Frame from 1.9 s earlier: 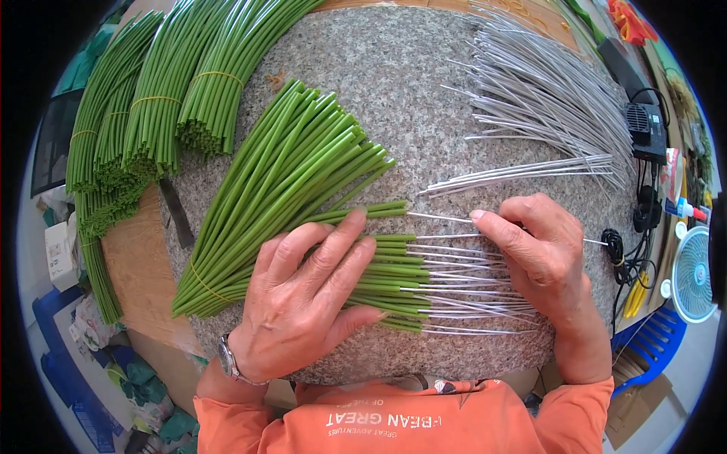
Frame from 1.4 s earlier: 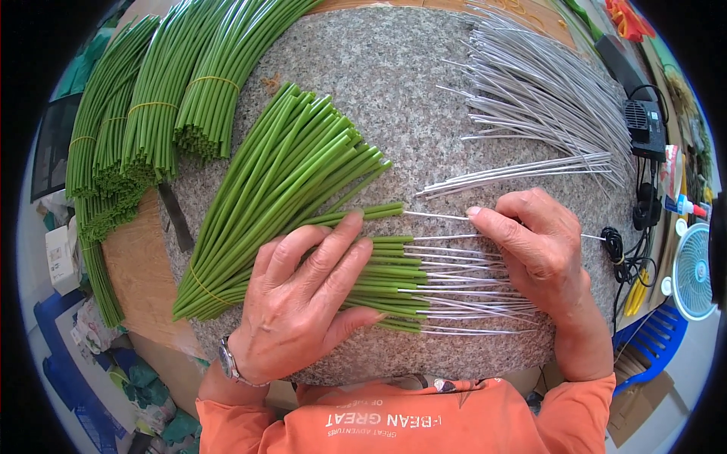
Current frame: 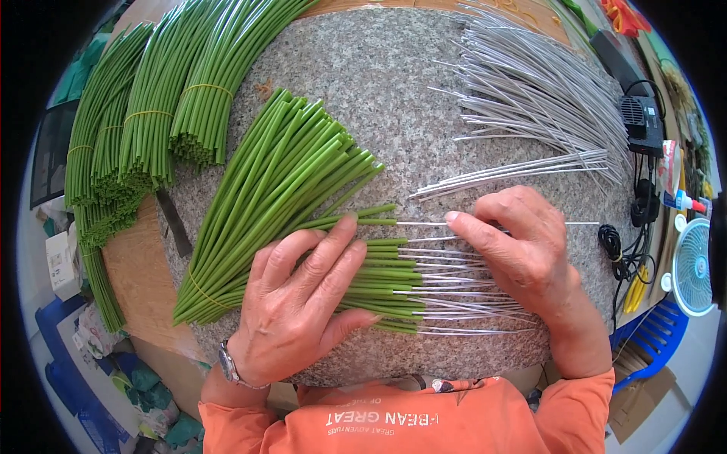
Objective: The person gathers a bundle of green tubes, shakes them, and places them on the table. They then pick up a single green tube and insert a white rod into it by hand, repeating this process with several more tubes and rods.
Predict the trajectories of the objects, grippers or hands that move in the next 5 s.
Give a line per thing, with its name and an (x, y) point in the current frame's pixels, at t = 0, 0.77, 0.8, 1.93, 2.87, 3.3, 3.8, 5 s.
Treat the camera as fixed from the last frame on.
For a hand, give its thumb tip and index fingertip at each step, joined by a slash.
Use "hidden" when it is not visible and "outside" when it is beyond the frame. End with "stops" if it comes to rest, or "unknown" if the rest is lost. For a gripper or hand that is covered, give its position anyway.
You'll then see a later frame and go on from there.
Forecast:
white rod: (498, 224) (459, 234) (459, 234) (459, 234) (459, 234) hidden hidden hidden
white rod: hidden (514, 176) (513, 177) (503, 206) (499, 232) (477, 231) (467, 236) (467, 236)
white rod: hidden hidden hidden (500, 186) (500, 186) (500, 186) (498, 188) (501, 210)
white rod: hidden hidden hidden (554, 146) (554, 146) (554, 146) (496, 144) (501, 186)
green tube: (304, 233) (303, 251) (303, 251) hidden hidden hidden hidden hidden
right hand: (472, 242)/(456, 221) (505, 192)/(504, 180) (506, 189)/(506, 178) (504, 218)/(496, 202) (490, 250)/(480, 228) (436, 260)/(425, 231) (509, 202)/(525, 180) (532, 226)/(534, 213)

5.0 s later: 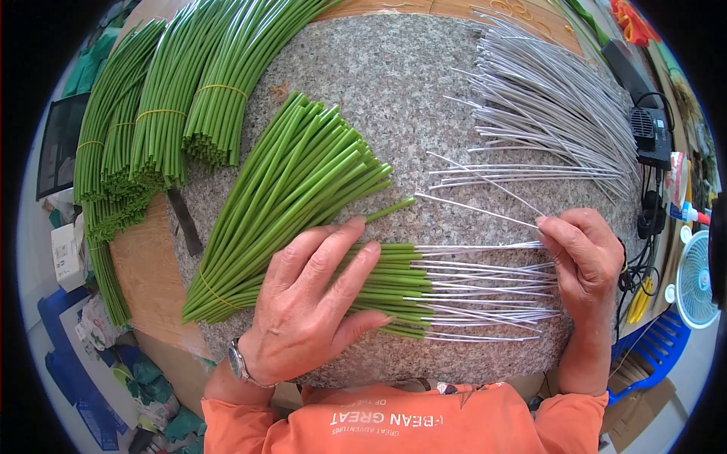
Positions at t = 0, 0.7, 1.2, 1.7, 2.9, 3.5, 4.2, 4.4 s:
white rod: (511, 219) (514, 225) (493, 247) (491, 208) (491, 208) (491, 208) hidden hidden
white rod: (511, 194) (511, 194) (511, 194) (509, 208) (507, 228) (511, 234) (503, 225) (501, 232)
green tube: (312, 243) (313, 241) (312, 259) (309, 258) (313, 253) (313, 253) (315, 252) hidden
right hand: (541, 236)/(544, 224) (541, 239)/(544, 226) (490, 270)/(476, 247) (523, 219)/(533, 215) (526, 249)/(502, 225) (525, 254)/(502, 231) (487, 246)/(475, 227) (467, 253)/(455, 235)

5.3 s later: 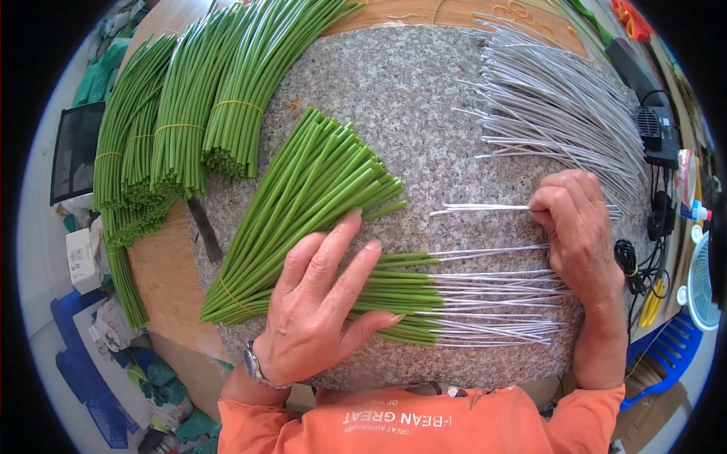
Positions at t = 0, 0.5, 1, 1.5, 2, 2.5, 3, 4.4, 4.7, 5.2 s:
white rod: (528, 207) (534, 207) (521, 226) (519, 226) (509, 234) (502, 238) (500, 239) (495, 253) (495, 249) (488, 245)
white rod: (528, 208) (534, 208) (520, 228) (518, 228) (509, 236) (502, 241) (500, 242) (481, 242) (451, 247) (583, 208)
white rod: (528, 209) (535, 210) (521, 231) (519, 231) (507, 240) (500, 243) (498, 244) (483, 247) (446, 249) (583, 212)
green tube: hidden hidden hidden hidden (306, 253) (305, 252) (302, 257) (311, 267) stops
left hand: (382, 318)/(371, 248) (388, 312)/(366, 248) (390, 314)/(364, 250) (388, 315)/(366, 250) (386, 316)/(366, 251) (384, 318)/(370, 249) (386, 319)/(376, 250) (396, 333)/(384, 249) (403, 341)/(394, 257) (401, 336)/(395, 259)
right hand: (539, 211)/(540, 207) (544, 217)/(541, 207) (519, 246)/(515, 226) (513, 248)/(510, 225) (495, 261)/(491, 242) (492, 262)/(488, 241) (495, 265)/(491, 243) (472, 251)/(479, 243) (438, 255)/(442, 247) (578, 228)/(587, 215)

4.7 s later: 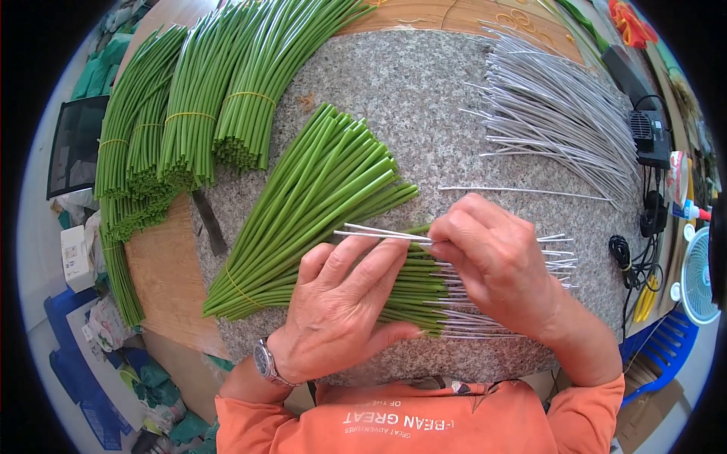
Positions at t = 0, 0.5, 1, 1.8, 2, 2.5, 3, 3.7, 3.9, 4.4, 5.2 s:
white rod: (452, 241) (577, 202) (536, 230) (529, 233) (527, 233) (524, 233) (505, 245) (488, 242) (488, 242) (488, 242) hidden
white rod: (449, 242) (577, 204) (534, 231) (529, 235) (527, 236) (524, 235) (485, 246) (519, 216) (517, 216) (516, 216) (493, 252)
green tube: hidden hidden hidden hidden hidden hidden hidden (319, 242) (319, 240) (317, 240) (322, 263)
left hand: (405, 334)/(397, 250) (404, 330)/(398, 252) (397, 322)/(399, 259) (402, 324)/(399, 259) (404, 325)/(398, 259) (405, 326)/(396, 259) (404, 328)/(399, 260) (398, 319)/(387, 246) (398, 318)/(386, 246) (397, 317)/(385, 245) (402, 328)/(392, 260)
right hand: (441, 248)/(445, 240) (572, 221)/(581, 207) (517, 235)/(526, 229) (513, 240)/(519, 233) (509, 240)/(515, 233) (513, 243)/(514, 231) (466, 254)/(470, 245) (509, 222)/(502, 208) (504, 221)/(497, 207) (503, 222)/(496, 211) (469, 252)/(459, 232)

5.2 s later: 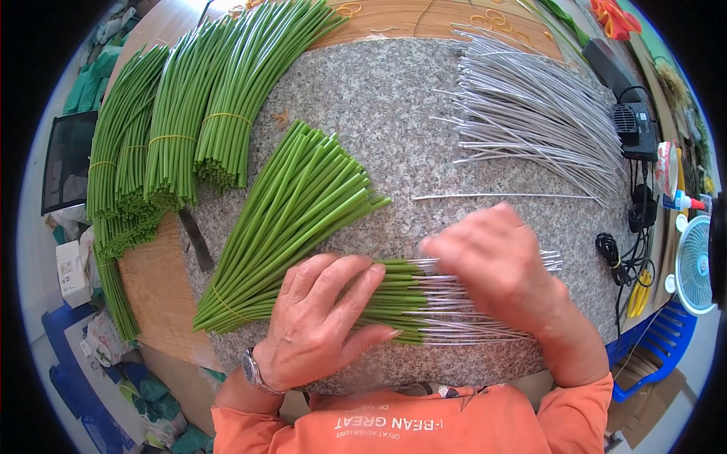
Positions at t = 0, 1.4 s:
white rod: (507, 195) (501, 217)
left hand: (388, 337)/(375, 270) (383, 325)/(366, 256)
right hand: (453, 260)/(440, 240) (499, 227)/(491, 214)

